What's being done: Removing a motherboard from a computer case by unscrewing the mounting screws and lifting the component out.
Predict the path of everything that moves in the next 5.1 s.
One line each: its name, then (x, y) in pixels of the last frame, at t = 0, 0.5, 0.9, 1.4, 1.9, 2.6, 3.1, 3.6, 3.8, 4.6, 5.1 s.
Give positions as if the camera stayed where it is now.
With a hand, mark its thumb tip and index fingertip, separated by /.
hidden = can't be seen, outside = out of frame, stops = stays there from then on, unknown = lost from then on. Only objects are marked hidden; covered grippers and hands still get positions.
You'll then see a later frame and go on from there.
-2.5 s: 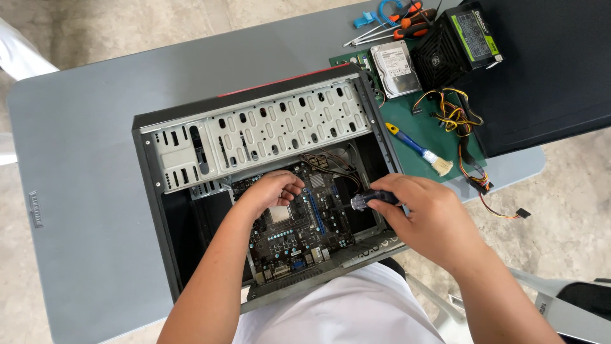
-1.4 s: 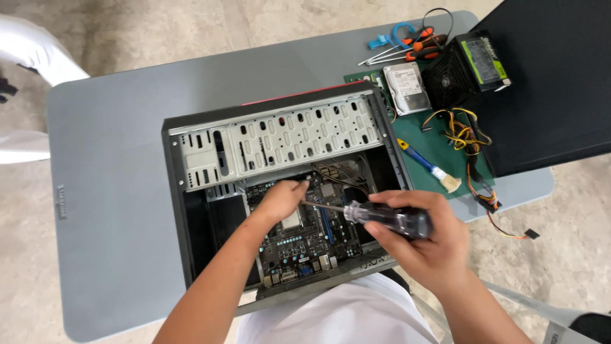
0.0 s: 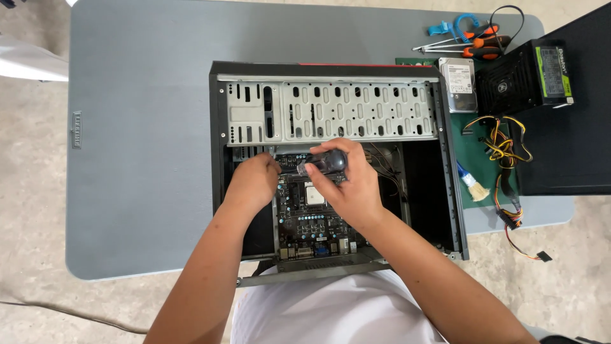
screwdriver with clear and black handle: (315, 164) (313, 164) (311, 165) (311, 165) (310, 167) (310, 166) (314, 162) (317, 162) (319, 162) (318, 158) (298, 140)
left hand: (269, 166)/(278, 167) (274, 170)/(274, 176) (271, 168)/(272, 176) (269, 170)/(270, 175) (273, 171)/(271, 180) (271, 172)/(272, 176) (271, 172)/(271, 178) (271, 174)/(271, 177) (271, 174)/(270, 177) (297, 175)/(296, 171) (282, 165)/(278, 167)
right hand: (308, 166)/(326, 147) (306, 166)/(324, 147) (305, 166)/(323, 146) (305, 165)/(322, 147) (302, 169)/(319, 150) (305, 167)/(321, 148) (310, 163)/(326, 145) (314, 162)/(331, 145) (316, 162)/(333, 145) (313, 160)/(332, 140) (294, 147)/(298, 119)

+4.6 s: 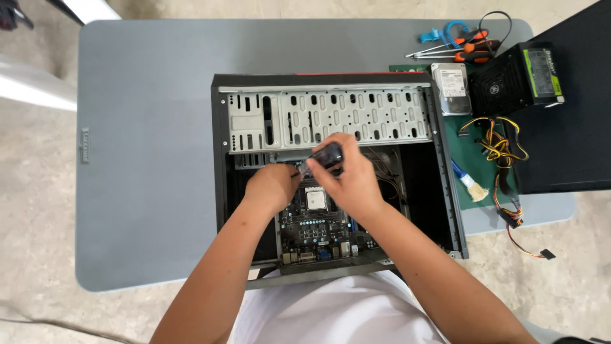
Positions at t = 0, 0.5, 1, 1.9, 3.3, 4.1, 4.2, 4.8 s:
screwdriver with clear and black handle: (316, 162) (296, 146) (298, 145) (283, 160) (286, 156) (286, 159) (286, 158) (283, 168)
left hand: (297, 180)/(296, 176) (282, 171)/(279, 173) (283, 168)/(281, 170) (289, 171)/(280, 177) (282, 168)/(282, 176) (289, 171)/(286, 168) (286, 165)/(280, 175) (285, 175)/(275, 181)
right hand: (311, 165)/(329, 145) (292, 153)/(296, 126) (294, 151)/(300, 125) (284, 167)/(279, 154) (275, 164)/(277, 137) (278, 169)/(272, 131) (290, 160)/(284, 143) (286, 172)/(272, 161)

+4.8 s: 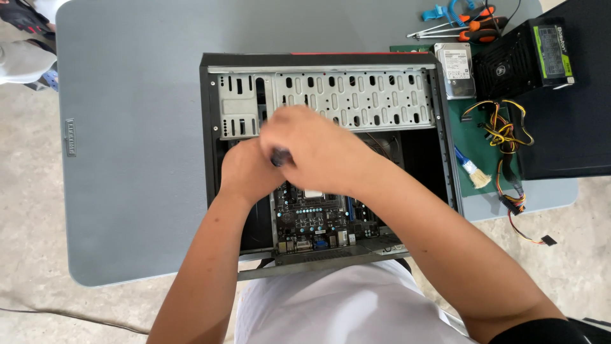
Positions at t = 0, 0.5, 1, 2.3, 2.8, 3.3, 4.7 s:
screwdriver with clear and black handle: (279, 157) (281, 141) (280, 154) (524, 201) outside (450, 169) hidden
left hand: (281, 164)/(271, 170) (278, 155)/(273, 152) (291, 162)/(276, 163) (331, 145)/(347, 183) (453, 145)/(444, 171) (495, 184)/(491, 202) (457, 124)/(460, 124)
right hand: (282, 161)/(267, 149) (276, 154)/(279, 129) (287, 159)/(274, 146) (563, 218)/(600, 184) outside (461, 195)/(474, 189) (555, 177)/(550, 174)

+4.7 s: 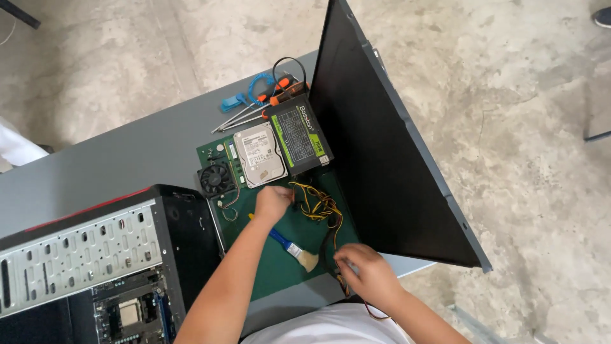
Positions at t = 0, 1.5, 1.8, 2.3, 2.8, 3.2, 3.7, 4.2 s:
yellow and black power cable bundle: (322, 208) (319, 200) (318, 199) (316, 197) (316, 196) (313, 193) (310, 198) (310, 210)
left hand: (288, 198)/(295, 194) (287, 167)/(287, 170) (288, 168)/(287, 171) (287, 181)/(287, 195) (289, 178)/(284, 189) (266, 206)/(266, 214) (46, 323)/(130, 268) (61, 317)/(87, 301)
right hand: (341, 263)/(337, 260) (317, 219)/(318, 205) (316, 219)/(318, 205) (314, 221)/(316, 204) (315, 220)/(316, 202) (311, 219)/(310, 200) (300, 231)/(299, 206) (183, 303)/(204, 255)

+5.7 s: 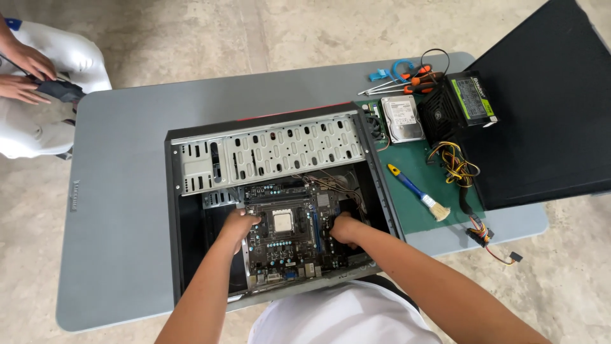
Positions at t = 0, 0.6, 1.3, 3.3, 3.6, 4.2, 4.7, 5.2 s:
motherboard: (292, 234) (295, 232) (292, 227) hidden (431, 190) (456, 192) (445, 195) (420, 181)
blue and yellow paintbrush: (418, 193) (418, 193) (418, 193) (462, 182) (475, 185) (485, 197) (495, 201) (489, 200)
left hand: (260, 220)/(241, 213) (266, 227)/(243, 216) (265, 222)/(250, 227) unknown
right hand: (344, 243)/(343, 227) (330, 228)/(345, 232) (330, 236)/(342, 232) (465, 196)/(463, 191) (482, 197)/(478, 192) (490, 214)/(483, 202) (498, 218)/(487, 208) (486, 225)/(478, 214)

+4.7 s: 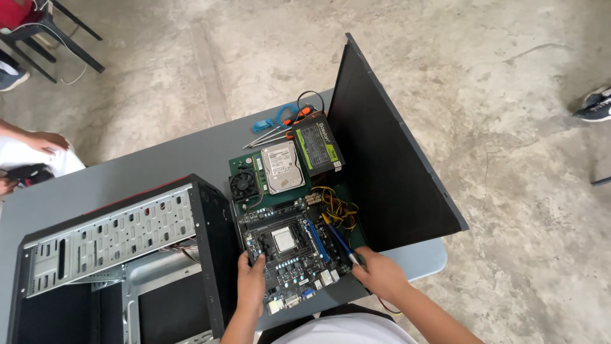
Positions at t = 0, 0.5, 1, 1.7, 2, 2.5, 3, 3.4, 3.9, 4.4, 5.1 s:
motherboard: (291, 251) (228, 253) (70, 282) (66, 273) (149, 267) (255, 256) (288, 253) stops
blue and yellow paintbrush: (347, 249) (322, 255) (234, 266) (224, 243) stops
open computer case: (124, 268) (124, 268) (124, 268) (123, 303) (107, 289) stops
left hand: (260, 255)/(248, 251) (185, 269)/(172, 264) outside outside (98, 296)/(78, 289) (228, 262)/(223, 254) (259, 264)/(256, 258) (259, 259)/(255, 252) (260, 260)/(250, 254) (260, 261)/(250, 252) (262, 258)/(246, 248)
right hand: (356, 266)/(357, 253) (334, 280)/(335, 265) (249, 281)/(253, 264) (208, 276)/(212, 259) (269, 233)/(266, 238) (323, 221)/(321, 215) (329, 225)/(327, 219) (296, 316)/(284, 272) (324, 285)/(319, 288) (318, 285)/(314, 287) (312, 285)/(308, 287)

